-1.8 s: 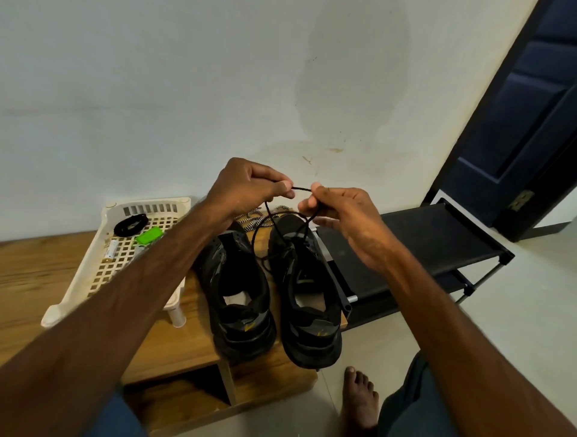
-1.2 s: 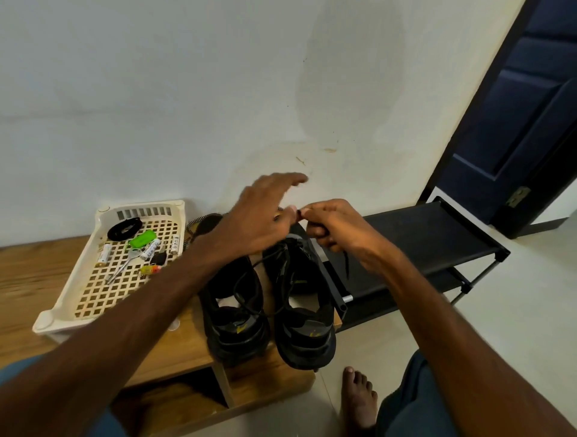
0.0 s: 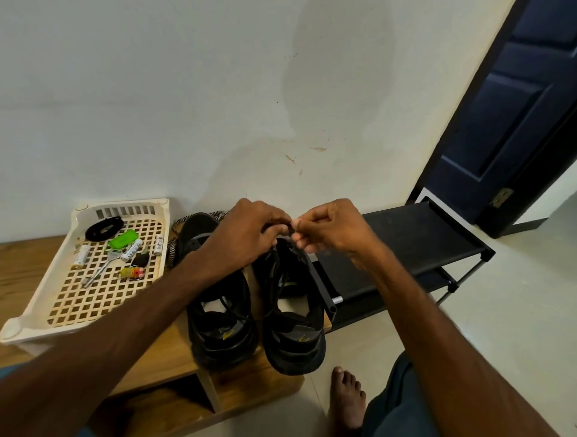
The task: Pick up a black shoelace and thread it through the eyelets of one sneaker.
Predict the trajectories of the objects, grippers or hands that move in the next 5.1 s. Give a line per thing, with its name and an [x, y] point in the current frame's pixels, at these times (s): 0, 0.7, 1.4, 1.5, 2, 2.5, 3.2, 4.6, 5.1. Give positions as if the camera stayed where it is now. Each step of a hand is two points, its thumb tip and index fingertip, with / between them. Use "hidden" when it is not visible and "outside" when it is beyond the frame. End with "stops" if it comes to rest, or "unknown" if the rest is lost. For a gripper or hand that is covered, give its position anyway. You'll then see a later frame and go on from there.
black shoelace: [290, 236] [281, 248] [290, 250] [290, 252] [292, 249] [296, 236] [304, 218] [318, 237] [314, 215]
left hand: [286, 227]/[296, 218] [281, 228]/[282, 225] [280, 247]/[281, 248] [281, 251]/[281, 250] [280, 254]/[284, 247] [283, 260]/[284, 248] [277, 207]/[271, 217] [309, 217]/[307, 219] [271, 214]/[282, 213]
right hand: [295, 224]/[297, 229] [287, 250]/[298, 253] [295, 250]/[293, 248] [296, 250]/[293, 249] [297, 245]/[295, 250] [313, 219]/[305, 224] [328, 180]/[316, 187] [325, 210]/[324, 222] [340, 200]/[340, 218]

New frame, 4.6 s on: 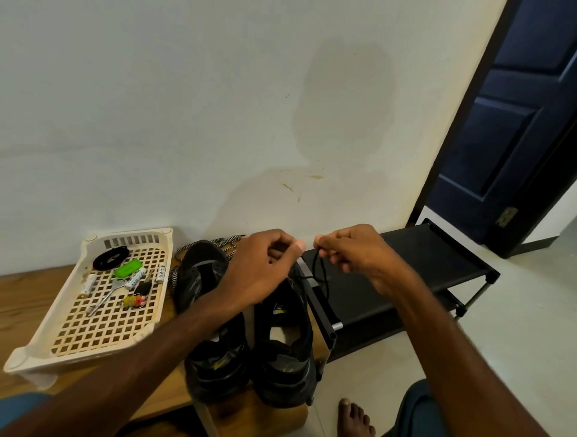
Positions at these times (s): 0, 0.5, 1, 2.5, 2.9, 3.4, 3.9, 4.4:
black shoelace: [312, 263] [307, 242] [278, 262] [273, 281] [272, 281] [255, 263] [272, 273] [269, 268]
left hand: [302, 245]/[301, 246] [266, 242]/[277, 241] [276, 246]/[276, 255] [272, 285]/[269, 279] [266, 276]/[267, 279] [231, 225]/[238, 228] [259, 270]/[260, 268] [252, 234]/[252, 240]
right hand: [318, 236]/[318, 249] [332, 227]/[333, 244] [282, 256]/[278, 248] [278, 278]/[277, 277] [275, 282]/[277, 281] [283, 259]/[282, 264] [280, 294]/[281, 265] [277, 287]/[274, 250]

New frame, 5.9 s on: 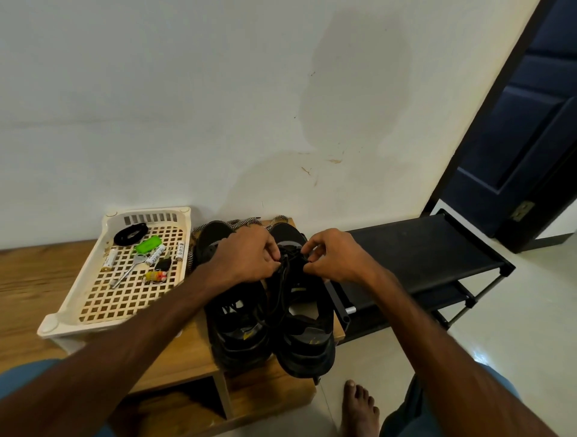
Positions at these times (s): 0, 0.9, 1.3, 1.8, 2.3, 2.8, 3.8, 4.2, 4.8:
black shoelace: [288, 259] [275, 209] [283, 225] [300, 239] [299, 241] [302, 248] [301, 259] [302, 260] [306, 254]
left hand: [278, 263]/[279, 259] [263, 191]/[261, 188] [255, 203]/[257, 231] [300, 235]/[312, 225] [297, 232]/[302, 214] [300, 244]/[299, 242] [293, 259]/[293, 260] [295, 261]/[297, 261] [301, 258]/[303, 256]
right hand: [305, 266]/[302, 250] [295, 221]/[279, 226] [315, 225]/[297, 225] [309, 230]/[306, 237] [308, 234]/[311, 239] [308, 240]/[307, 244] [307, 257]/[309, 256] [308, 257]/[310, 254] [312, 251]/[309, 259]

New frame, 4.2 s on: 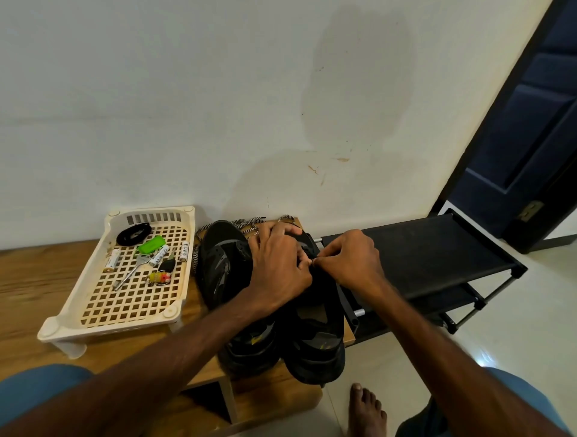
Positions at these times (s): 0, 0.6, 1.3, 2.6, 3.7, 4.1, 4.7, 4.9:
black shoelace: [311, 260] [315, 255] [321, 256] [358, 218] [331, 243] [334, 255] [333, 241] [315, 233]
left hand: [304, 262]/[306, 262] [309, 259]/[312, 257] [309, 263]/[322, 254] [297, 257]/[300, 250] [291, 271]/[291, 240] [298, 250]/[287, 260] [271, 234]/[283, 229] [298, 206]/[307, 217]
right hand: [316, 257]/[319, 255] [321, 251]/[317, 259] [329, 259]/[327, 267] [423, 167]/[409, 164] [340, 237]/[341, 244] [345, 230]/[341, 239] [335, 205]/[324, 213] [327, 209]/[319, 210]

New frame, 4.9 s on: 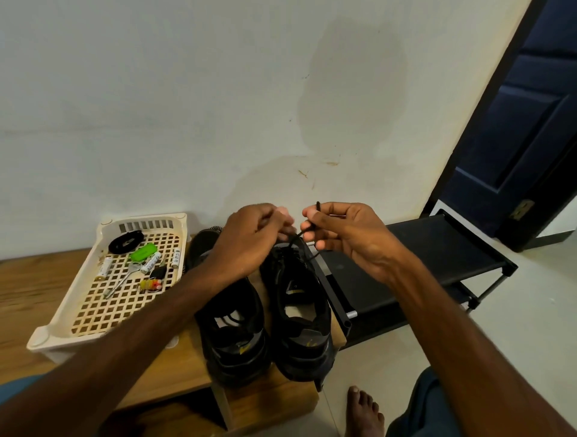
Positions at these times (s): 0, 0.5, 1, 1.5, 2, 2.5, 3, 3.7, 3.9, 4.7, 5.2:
black shoelace: [302, 237] [305, 240] [298, 249] [296, 257] [291, 265] [288, 268] [283, 267] [266, 258] [295, 246] [265, 258] [276, 265]
left hand: [285, 211]/[294, 221] [279, 237]/[282, 237] [287, 244]/[283, 245] [297, 269]/[279, 265] [286, 267]/[284, 264] [285, 268]/[280, 264] [275, 261]/[279, 265] [234, 206]/[240, 208] [275, 270]/[275, 263] [253, 201]/[279, 235] [283, 228]/[276, 251]
right hand: [312, 213]/[305, 214] [328, 225]/[328, 230] [303, 233]/[313, 242] [305, 248]/[300, 244] [296, 260]/[294, 258] [293, 266]/[291, 263] [289, 268]/[290, 265] [305, 254]/[300, 251] [311, 225]/[310, 225] [308, 272]/[300, 251] [304, 274]/[301, 254]

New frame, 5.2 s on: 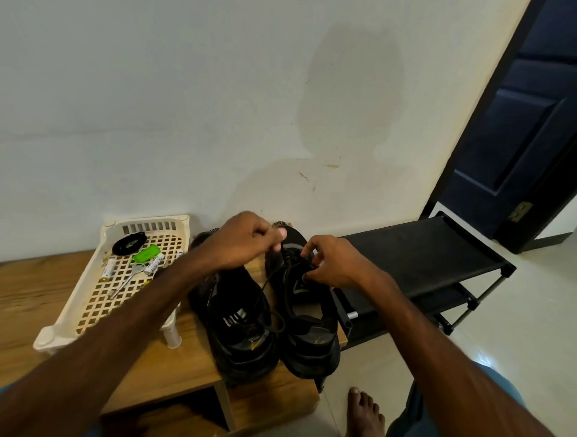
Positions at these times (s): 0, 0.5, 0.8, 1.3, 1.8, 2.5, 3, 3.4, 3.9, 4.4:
black shoelace: [278, 266] [265, 209] [261, 218] [288, 259] [305, 247] [304, 263] [306, 270] [313, 264] [315, 244] [286, 240]
left hand: [285, 229]/[278, 252] [270, 190]/[246, 172] [222, 188]/[229, 201] [261, 212]/[251, 190] [303, 241]/[309, 228] [300, 269]/[301, 269] [303, 267]/[307, 265] [306, 269]/[309, 262] [299, 272]/[304, 265] [271, 201]/[263, 219]
right hand: [306, 274]/[303, 255] [294, 209]/[273, 228] [316, 228]/[304, 234] [315, 240]/[310, 242] [310, 236]/[312, 238] [308, 266]/[312, 265] [308, 267]/[312, 269] [320, 264]/[316, 266] [335, 219]/[328, 224] [319, 250]/[319, 258]

